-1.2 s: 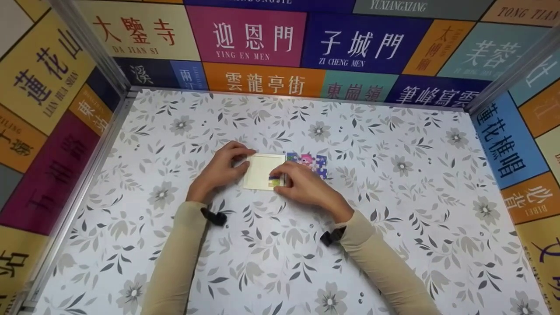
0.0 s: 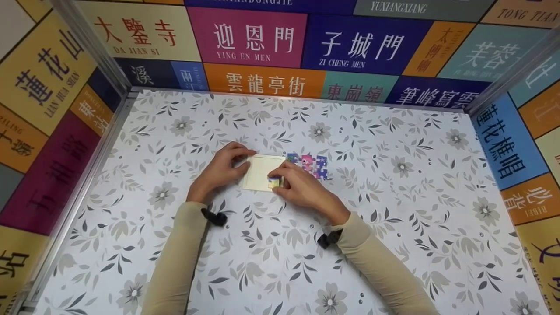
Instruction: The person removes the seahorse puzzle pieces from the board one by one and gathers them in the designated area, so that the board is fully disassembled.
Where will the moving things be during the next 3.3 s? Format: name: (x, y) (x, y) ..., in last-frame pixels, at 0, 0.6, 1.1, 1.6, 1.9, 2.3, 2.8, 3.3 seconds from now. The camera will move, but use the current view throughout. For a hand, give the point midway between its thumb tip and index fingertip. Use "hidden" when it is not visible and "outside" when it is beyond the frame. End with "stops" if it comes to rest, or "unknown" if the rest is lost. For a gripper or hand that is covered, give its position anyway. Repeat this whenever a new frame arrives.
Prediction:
blue and yellow puzzle piece: (275, 182) (283, 183) (305, 180) (324, 180) (324, 183) stops
right hand: (277, 179) (286, 180) (308, 176) (327, 176) (328, 181) stops

